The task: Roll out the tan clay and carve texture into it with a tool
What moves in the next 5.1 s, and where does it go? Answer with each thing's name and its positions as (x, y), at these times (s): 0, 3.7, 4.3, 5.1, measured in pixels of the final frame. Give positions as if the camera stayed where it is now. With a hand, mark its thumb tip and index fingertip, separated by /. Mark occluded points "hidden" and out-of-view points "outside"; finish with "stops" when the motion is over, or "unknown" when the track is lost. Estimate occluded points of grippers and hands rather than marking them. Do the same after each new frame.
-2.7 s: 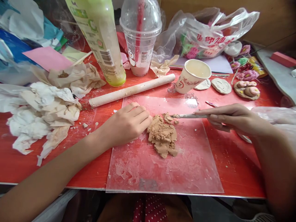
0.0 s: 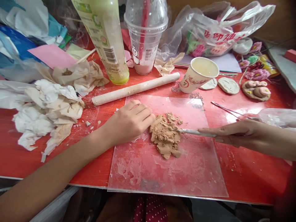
grey clay carving tool: (203, 133) (222, 131) (209, 123) (208, 117)
right hand: (220, 144)/(201, 133) (238, 132)/(224, 132) (201, 121)/(199, 125) (198, 116)/(198, 118)

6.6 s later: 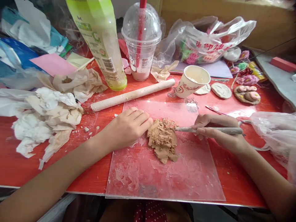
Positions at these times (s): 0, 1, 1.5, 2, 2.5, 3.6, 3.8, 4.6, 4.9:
grey clay carving tool: (208, 129) (196, 150) (215, 132) (211, 151) (207, 158) (227, 159) (208, 125) (200, 147) (196, 156)
right hand: (197, 128)/(200, 132) (193, 152)/(182, 153) (209, 132)/(204, 135) (202, 147)/(201, 154) (196, 154)/(193, 161) (214, 159)/(207, 166) (199, 126)/(197, 128) unknown

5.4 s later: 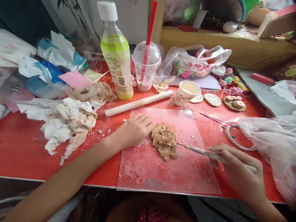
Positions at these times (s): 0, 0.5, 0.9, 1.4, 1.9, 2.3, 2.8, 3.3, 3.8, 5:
grey clay carving tool: (191, 154) (190, 156) (196, 169) (189, 174) (194, 147) (199, 125) (194, 126) (193, 128) (199, 129) (197, 141)

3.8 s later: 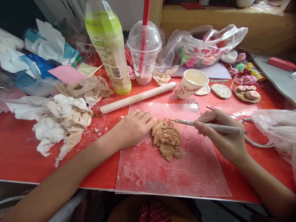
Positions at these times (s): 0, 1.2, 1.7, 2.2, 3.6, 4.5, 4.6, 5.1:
grey clay carving tool: (207, 126) (204, 139) (201, 161) hidden (227, 151) (223, 152) (222, 153) (213, 153)
right hand: (196, 126)/(201, 126) (195, 137)/(205, 143) (193, 157)/(206, 172) unknown

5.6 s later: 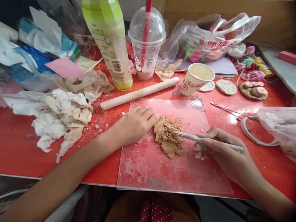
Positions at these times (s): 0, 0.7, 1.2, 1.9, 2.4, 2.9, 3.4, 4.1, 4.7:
grey clay carving tool: (209, 142) (221, 135) (219, 139) (205, 158) (210, 170) (214, 181) (206, 146) (201, 152) (198, 157)
right hand: (205, 141)/(207, 144) (221, 135)/(221, 137) (214, 138)/(215, 141) (204, 160)/(195, 164) (206, 174)/(198, 177) (216, 186)/(213, 195) (205, 152)/(194, 148) unknown

